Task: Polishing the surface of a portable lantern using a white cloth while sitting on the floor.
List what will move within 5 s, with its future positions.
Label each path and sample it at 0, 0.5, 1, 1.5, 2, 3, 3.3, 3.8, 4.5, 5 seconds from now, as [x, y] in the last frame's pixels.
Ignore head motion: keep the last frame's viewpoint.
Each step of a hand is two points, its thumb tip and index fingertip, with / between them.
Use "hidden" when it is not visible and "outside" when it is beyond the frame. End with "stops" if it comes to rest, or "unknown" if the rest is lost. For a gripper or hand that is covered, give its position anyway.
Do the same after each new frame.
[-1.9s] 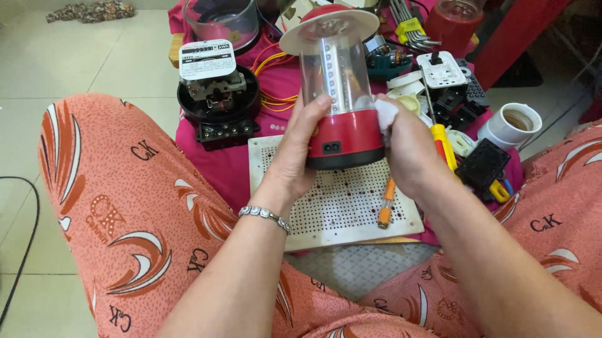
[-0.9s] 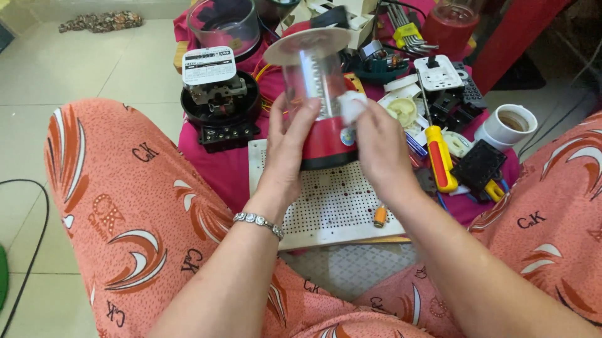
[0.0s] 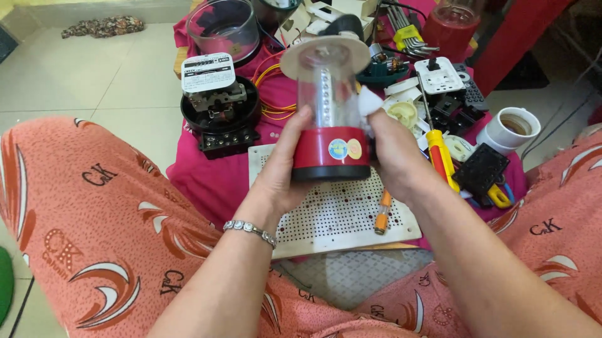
red portable lantern: [330, 105] [347, 124] [338, 130] [353, 129] [357, 124] [323, 111] [347, 122] [352, 114] [350, 127] [321, 110]
white cloth: [370, 102] [379, 116] [342, 87] [381, 93] [386, 96] [349, 105] [378, 88] [388, 98] [383, 93] [363, 103]
left hand: [310, 104]/[323, 110] [349, 125]/[328, 103] [343, 122]/[318, 117] [348, 124]/[333, 120] [330, 118]/[348, 128] [309, 110]/[310, 111] [336, 118]/[328, 113] [314, 109]/[347, 124] [330, 115]/[353, 136] [290, 98]/[329, 119]
right hand: [361, 103]/[349, 114] [376, 72]/[370, 92] [348, 101]/[342, 91] [387, 85]/[378, 87] [388, 92]/[378, 102] [348, 119]/[347, 107] [380, 88]/[377, 80] [389, 92]/[390, 93] [379, 93]/[378, 83] [356, 108]/[357, 97]

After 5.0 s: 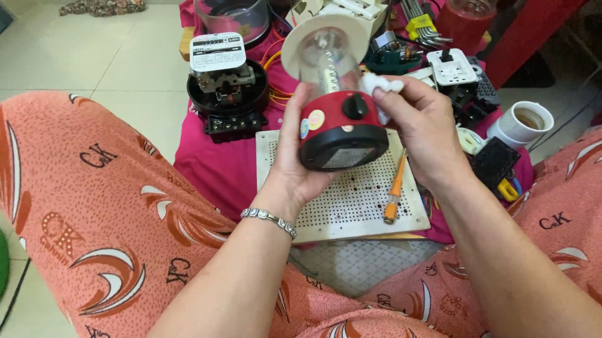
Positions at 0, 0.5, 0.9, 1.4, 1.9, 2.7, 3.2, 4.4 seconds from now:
red portable lantern: [335, 92] [335, 89] [334, 93] [324, 86] [319, 84] [313, 90] [318, 91] [318, 88]
white cloth: [379, 87] [378, 87] [368, 99] [363, 97] [360, 91] [359, 116] [362, 129] [368, 133]
left hand: [305, 78]/[342, 103] [306, 88]/[339, 95] [328, 98]/[306, 71] [332, 97]/[291, 62] [319, 91]/[286, 62] [326, 99]/[277, 70] [337, 97]/[280, 68] [332, 97]/[280, 61]
right hand: [372, 91]/[373, 81] [385, 97]/[373, 83] [374, 109]/[365, 94] [368, 108]/[365, 101] [363, 106]/[360, 99] [372, 103]/[356, 113] [356, 125]/[357, 104] [369, 113]/[363, 136]

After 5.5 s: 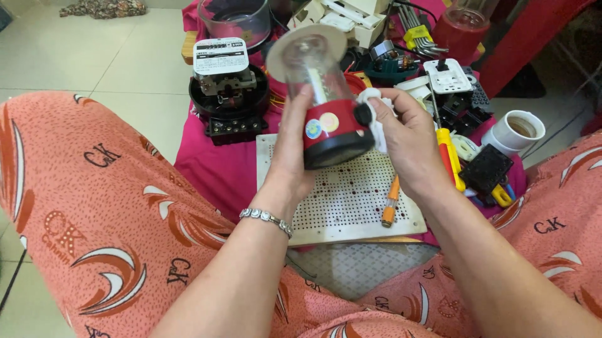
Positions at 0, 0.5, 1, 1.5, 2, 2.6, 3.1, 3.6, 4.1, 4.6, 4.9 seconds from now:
red portable lantern: [323, 96] [333, 101] [338, 108] [348, 110] [355, 120] [364, 116] [352, 119] [360, 112] [358, 126] [337, 125] [358, 127]
white cloth: [376, 115] [381, 114] [378, 118] [388, 112] [385, 108] [404, 111] [363, 98] [399, 96] [381, 105] [351, 98] [382, 107]
left hand: [311, 79]/[297, 77] [315, 91]/[333, 105] [313, 92]/[342, 116] [323, 95]/[352, 118] [352, 99]/[338, 96] [360, 99]/[344, 91] [341, 112]/[331, 102] [333, 102]/[353, 111] [365, 92]/[332, 91] [331, 88]/[313, 100] [342, 100]/[339, 108]
right hand: [373, 100]/[369, 94] [371, 100]/[372, 96] [376, 101]/[371, 107] [385, 93]/[381, 100] [385, 94]/[388, 85] [396, 89]/[387, 82] [370, 96]/[363, 75] [400, 93]/[387, 107] [384, 86]/[372, 94] [349, 107]/[351, 76] [376, 81]/[371, 101]

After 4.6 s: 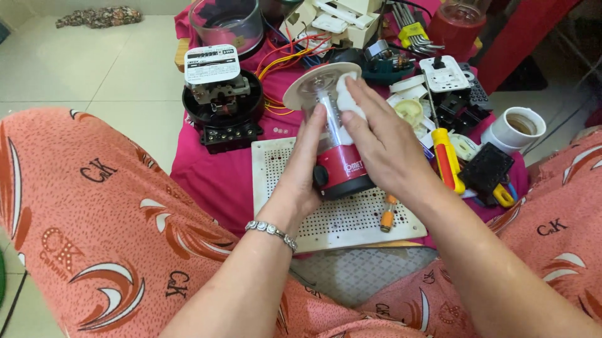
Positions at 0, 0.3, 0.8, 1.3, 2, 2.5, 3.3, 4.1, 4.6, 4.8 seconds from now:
red portable lantern: [334, 130] [356, 131] [310, 119] [317, 115] [314, 113] [335, 134] [345, 132] [292, 103] [294, 101] [300, 105]
white cloth: [347, 101] [380, 110] [351, 117] [365, 126] [355, 113] [355, 117] [381, 116] [355, 114] [384, 103] [392, 101]
left hand: [325, 93]/[309, 104] [338, 104]/[336, 110] [280, 80]/[272, 98] [288, 77]/[274, 84] [286, 83]/[293, 93] [322, 107]/[319, 109] [318, 92]/[333, 104] [250, 91]/[285, 77] [252, 74]/[291, 79] [261, 91]/[297, 95]
right hand: [346, 112]/[347, 78] [373, 84]/[369, 102] [354, 110]/[346, 128] [358, 106]/[352, 128] [352, 112]/[345, 99] [356, 106]/[355, 88] [363, 93]/[359, 111] [370, 110]/[349, 105] [404, 87]/[377, 94] [419, 80]/[383, 86]

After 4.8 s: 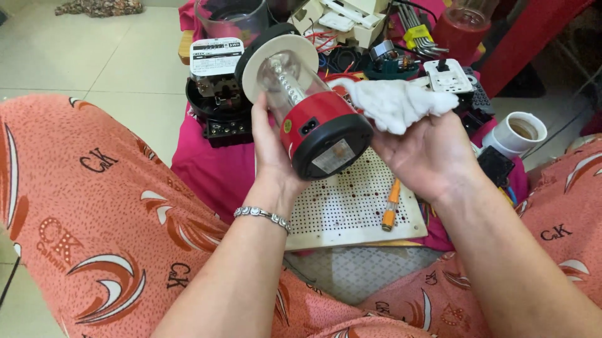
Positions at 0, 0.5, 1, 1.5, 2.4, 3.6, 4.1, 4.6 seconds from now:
red portable lantern: [304, 103] [322, 113] [320, 121] [321, 124] [310, 124] [303, 120] [299, 118] [293, 114]
white cloth: [395, 103] [374, 131] [360, 115] [368, 129] [362, 128] [355, 108] [362, 118] [363, 128]
left hand: [267, 88]/[301, 94] [289, 80]/[296, 92] [287, 101]/[316, 101] [289, 93]/[304, 98] [270, 101]/[318, 100] [272, 103]/[321, 105] [267, 101]/[317, 104] [260, 101]/[307, 99]
right hand: [422, 84]/[387, 88] [376, 115]/[363, 108] [377, 137]/[368, 117] [385, 135]/[372, 127] [369, 141]/[356, 107] [351, 135]/[349, 114] [362, 130]/[364, 114] [363, 135]/[368, 122]

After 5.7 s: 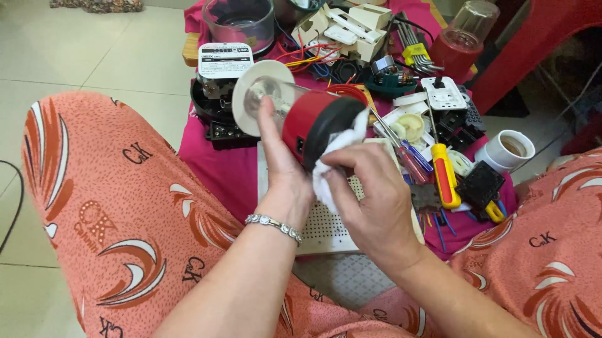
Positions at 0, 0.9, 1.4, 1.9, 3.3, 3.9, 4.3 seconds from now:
red portable lantern: [295, 113] [296, 116] [296, 113] [309, 116] [344, 115] [344, 119] [335, 119]
white cloth: [335, 158] [336, 164] [337, 166] [350, 161] [404, 147] [400, 149] [393, 159]
left hand: [262, 103]/[305, 107] [263, 103]/[306, 105] [265, 101]/[307, 106] [294, 102]/[303, 95] [366, 104]/[323, 83] [333, 114]/[337, 97] [316, 96]/[341, 99]
right hand: [331, 176]/[328, 160] [336, 174]/[339, 159] [336, 173]/[340, 160] [362, 141]/[353, 106] [386, 136]/[358, 144] [393, 127]/[362, 132] [380, 139]/[351, 151]

